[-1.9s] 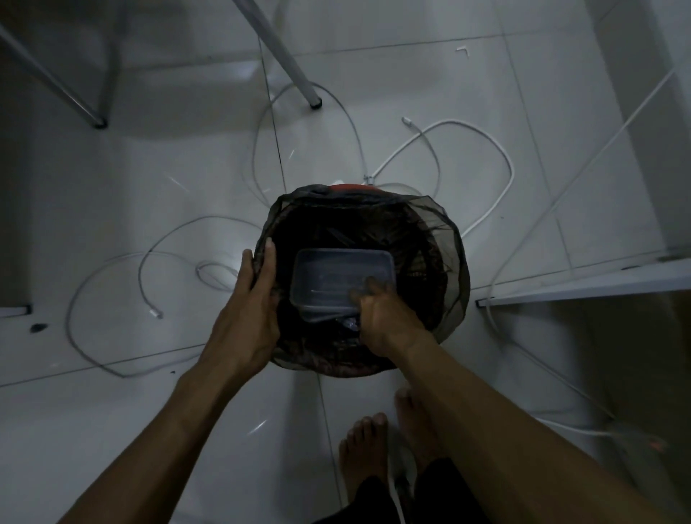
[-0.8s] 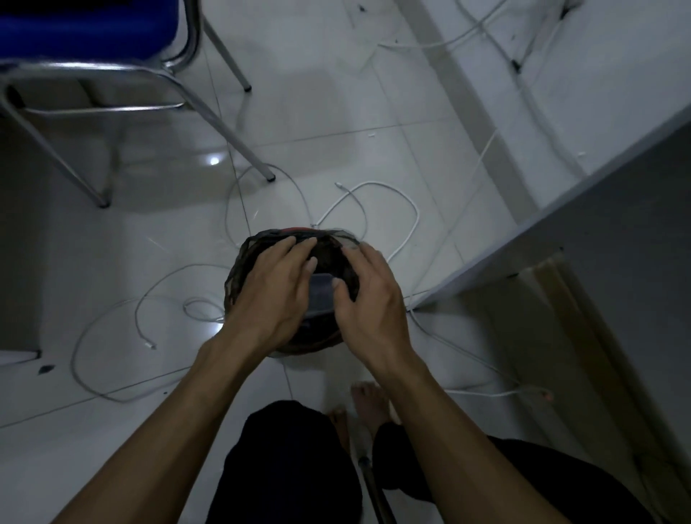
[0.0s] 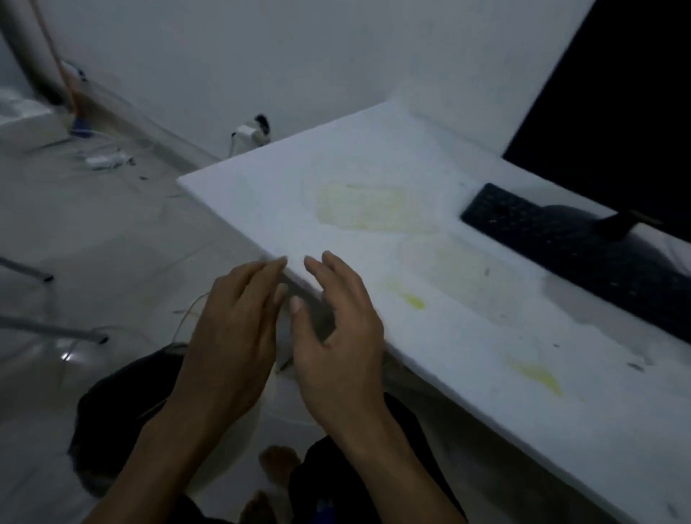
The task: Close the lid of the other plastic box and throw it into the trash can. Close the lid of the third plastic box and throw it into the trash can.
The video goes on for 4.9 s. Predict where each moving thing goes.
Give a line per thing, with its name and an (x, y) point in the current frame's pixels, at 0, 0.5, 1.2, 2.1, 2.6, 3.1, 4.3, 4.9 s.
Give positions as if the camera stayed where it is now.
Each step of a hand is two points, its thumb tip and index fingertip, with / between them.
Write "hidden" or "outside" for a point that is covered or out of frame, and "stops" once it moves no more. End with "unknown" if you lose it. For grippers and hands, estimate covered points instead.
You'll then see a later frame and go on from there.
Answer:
clear yellowish plastic box: (365, 197) (365, 197) (365, 197) (365, 197) (374, 200) (383, 204) (473, 248) (518, 285)
clear plastic lid: (462, 276) (462, 276) (462, 276) (462, 276) (459, 275) (470, 288) outside outside
left hand: (284, 291)/(284, 262) (510, 287)/(500, 262) (599, 285)/(600, 253) (447, 182)/(436, 170) (352, 178)/(331, 154) (352, 177)/(341, 171) (459, 214)/(453, 210) (521, 230)/(505, 233)
right hand: (296, 297)/(301, 255) (521, 293)/(549, 255) (628, 306)/(642, 268) (538, 271)/(545, 267) (543, 275)/(538, 287) (559, 275)/(556, 277) outside outside

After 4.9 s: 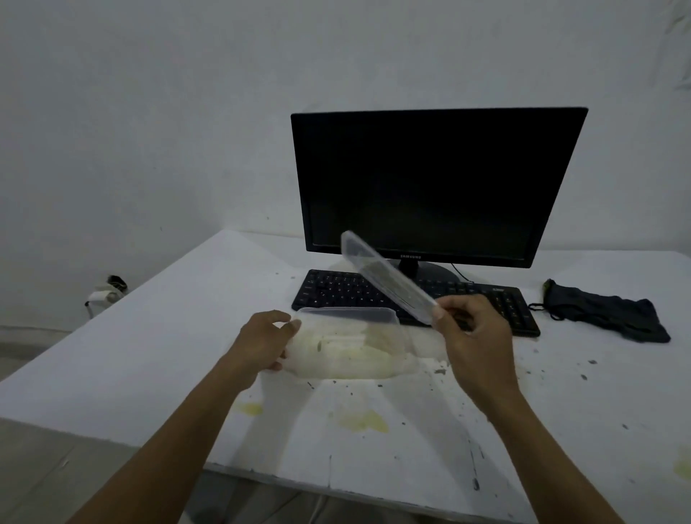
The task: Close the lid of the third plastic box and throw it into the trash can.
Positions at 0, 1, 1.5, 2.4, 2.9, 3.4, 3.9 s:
clear plastic lid: (391, 279) (344, 320) (345, 336) (349, 335) (348, 331) (348, 327) (347, 325)
left hand: (298, 316)/(296, 320) (294, 331)/(288, 327) (288, 337)/(292, 336) (292, 310)/(297, 300) (291, 322)/(299, 301) (298, 328)/(304, 297) (300, 322)/(305, 297)
right hand: (435, 309)/(435, 302) (391, 350)/(389, 333) (393, 366)/(389, 357) (397, 310)/(402, 298) (391, 314)/(389, 296) (391, 315)/(387, 295) (392, 309)/(382, 294)

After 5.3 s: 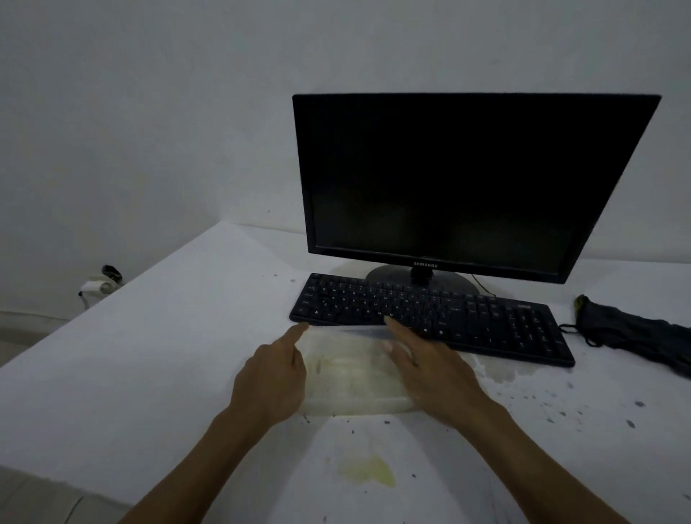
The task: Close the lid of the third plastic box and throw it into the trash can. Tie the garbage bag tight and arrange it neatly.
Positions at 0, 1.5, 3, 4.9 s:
clear yellowish plastic box: (352, 375) (190, 380) outside outside
clear plastic lid: (352, 363) (188, 371) outside outside
left hand: (291, 341)/(306, 312) (73, 397)/(82, 360) outside unknown
right hand: (390, 339)/(385, 311) (274, 360)/(276, 328) outside outside

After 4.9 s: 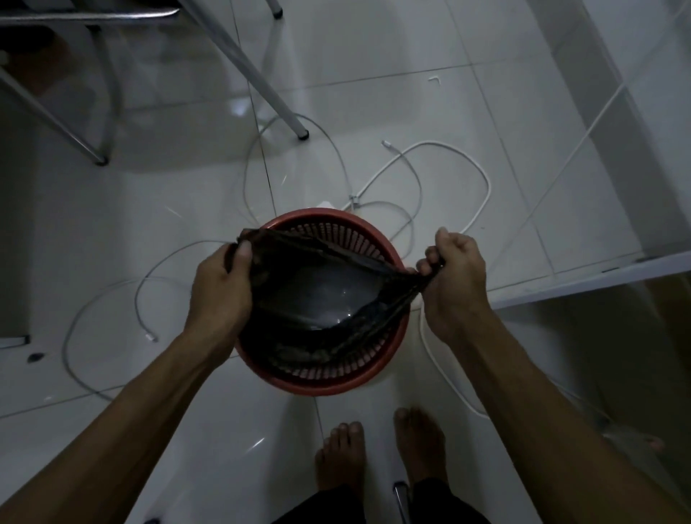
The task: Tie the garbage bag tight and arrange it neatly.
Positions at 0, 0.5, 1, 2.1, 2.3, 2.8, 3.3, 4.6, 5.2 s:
black garbage bag: (324, 297) (348, 310) (340, 335) (333, 331) (346, 327) (348, 308) (338, 302) (353, 327) (342, 333)
right hand: (440, 232)/(440, 244) (410, 239)/(405, 254) (374, 266)/(372, 242) (356, 270)/(345, 271) (378, 253)/(367, 257) (361, 289)/(402, 255) (371, 242)/(364, 227) (378, 268)/(364, 262) (382, 286)/(376, 285)

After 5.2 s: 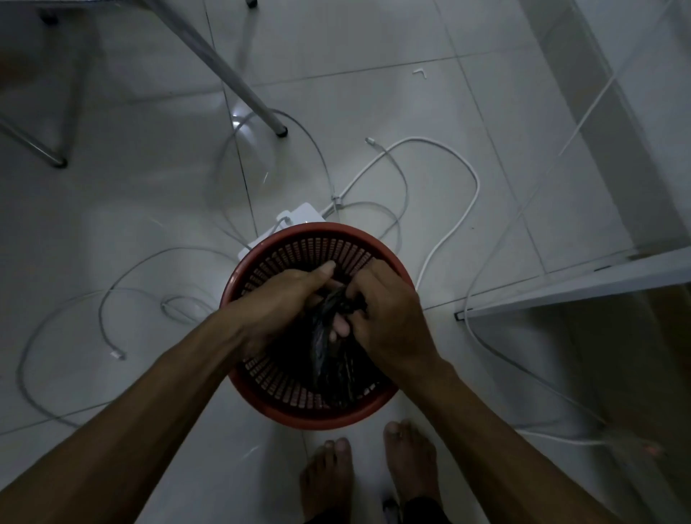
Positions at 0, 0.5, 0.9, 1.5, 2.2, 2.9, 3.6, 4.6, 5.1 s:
black garbage bag: (326, 344) (318, 339) (321, 324) (334, 326) (331, 325) (329, 328) (333, 325) outside outside
left hand: (335, 265)/(357, 304) (338, 277)/(331, 289) (271, 254)/(263, 259) (280, 271)/(267, 276) (284, 274)/(275, 288) (330, 332)/(324, 284) (339, 327)/(338, 283) outside unknown
right hand: (361, 299)/(355, 298) (358, 293)/(358, 300) (390, 357)/(398, 364) (402, 302)/(413, 313) (369, 328)/(375, 312) (338, 307)/(336, 290) (344, 319)/(344, 286) outside unknown

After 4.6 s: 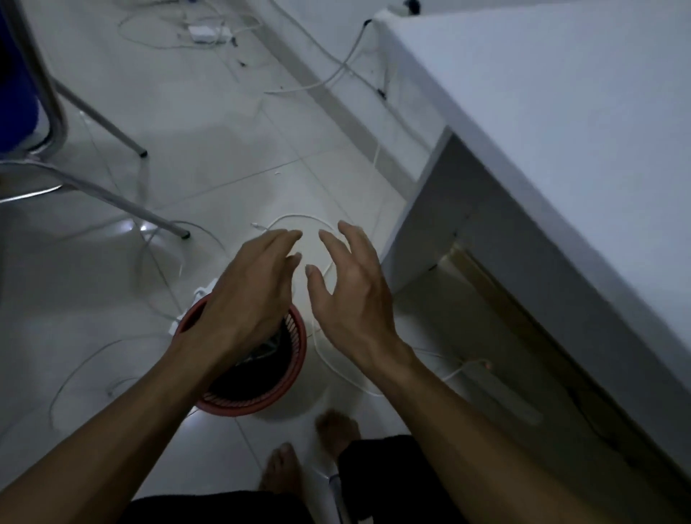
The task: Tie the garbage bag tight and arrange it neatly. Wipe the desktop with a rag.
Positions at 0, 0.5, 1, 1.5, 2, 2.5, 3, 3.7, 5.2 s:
left hand: (298, 254)/(299, 228) (508, 217)/(503, 141) unknown
right hand: (311, 263)/(321, 228) (541, 301)/(664, 150) unknown

